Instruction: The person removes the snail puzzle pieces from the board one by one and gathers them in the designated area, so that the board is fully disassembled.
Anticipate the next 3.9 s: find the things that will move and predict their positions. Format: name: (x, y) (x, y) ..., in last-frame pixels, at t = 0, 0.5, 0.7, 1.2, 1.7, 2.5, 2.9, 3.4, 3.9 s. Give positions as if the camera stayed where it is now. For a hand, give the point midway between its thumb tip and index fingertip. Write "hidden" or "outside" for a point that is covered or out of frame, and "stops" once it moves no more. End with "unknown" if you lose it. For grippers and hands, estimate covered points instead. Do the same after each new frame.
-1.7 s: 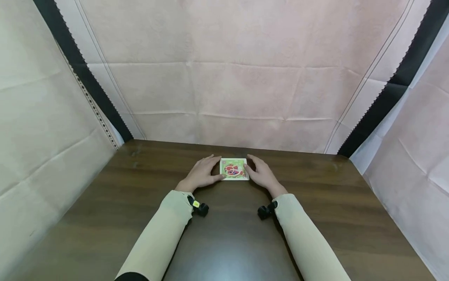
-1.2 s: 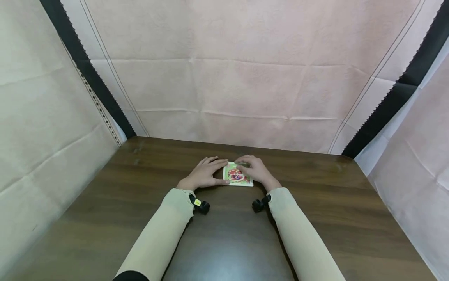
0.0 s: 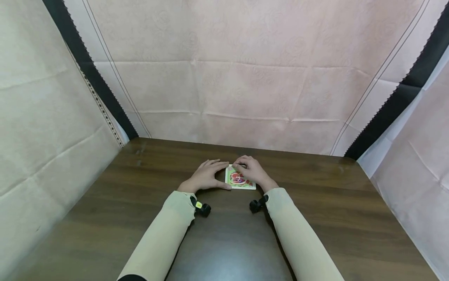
pale green corner puzzle piece: (232, 170) (232, 169) (232, 168) (234, 167) (235, 166) (237, 163) (250, 163) (263, 168) (262, 170)
right hand: (232, 165) (231, 165) (230, 165) (230, 164) (230, 166) (233, 163) (247, 160) (259, 165) (259, 167)

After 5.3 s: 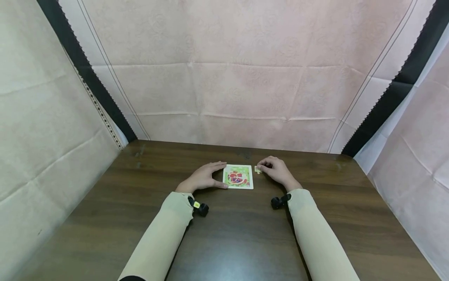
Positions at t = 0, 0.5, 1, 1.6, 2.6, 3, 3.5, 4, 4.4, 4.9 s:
green edge puzzle piece: (238, 169) (238, 169) (238, 169) (238, 169) (238, 169) (236, 168) (238, 167) (240, 163) (268, 162) (277, 164)
right hand: (256, 166) (246, 163) (231, 167) (229, 170) (230, 168) (230, 167) (232, 168) (235, 164) (263, 161) (272, 164)

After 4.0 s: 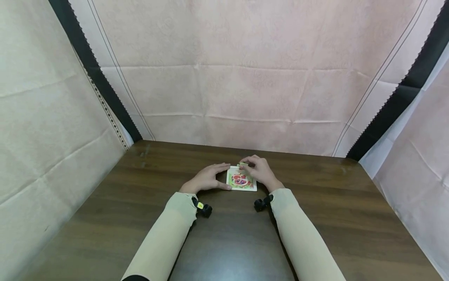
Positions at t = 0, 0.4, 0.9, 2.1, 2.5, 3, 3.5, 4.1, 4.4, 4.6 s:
green edge puzzle piece: (243, 165) (272, 165) (281, 166) (278, 169) (278, 169) (273, 170) stops
right hand: (238, 165) (267, 163) (276, 166) (274, 168) (274, 168) (269, 169) stops

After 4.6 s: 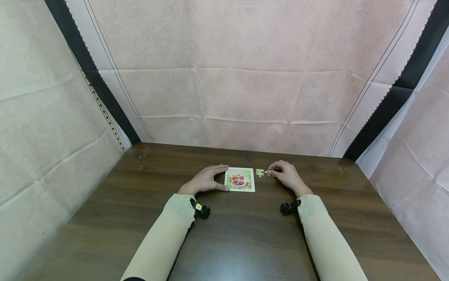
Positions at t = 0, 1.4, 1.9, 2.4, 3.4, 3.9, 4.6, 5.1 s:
right hand: (266, 171) (266, 167) (240, 169) (241, 171) (241, 170) (242, 172) (243, 170) (243, 168)

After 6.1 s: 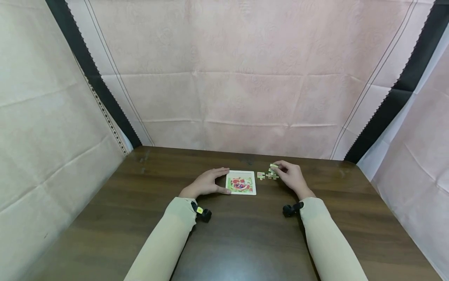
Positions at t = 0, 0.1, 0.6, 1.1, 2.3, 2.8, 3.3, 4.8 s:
light green corner puzzle piece: (274, 167) (278, 168) (285, 175) stops
right hand: (270, 167) (274, 168) (281, 172) (281, 173) (280, 175) (280, 175) (282, 172) (228, 181)

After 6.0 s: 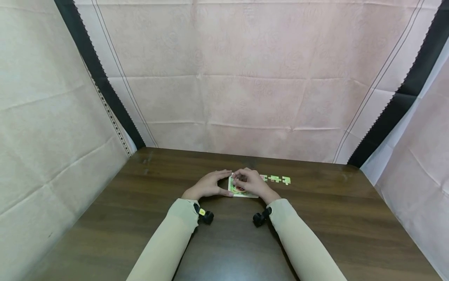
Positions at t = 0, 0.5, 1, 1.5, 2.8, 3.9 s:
green and red puzzle piece: (235, 183) (236, 182) (238, 180) (255, 176) (264, 185) (264, 185)
right hand: (231, 181) (233, 181) (235, 178) (253, 174) (261, 184) (261, 182)

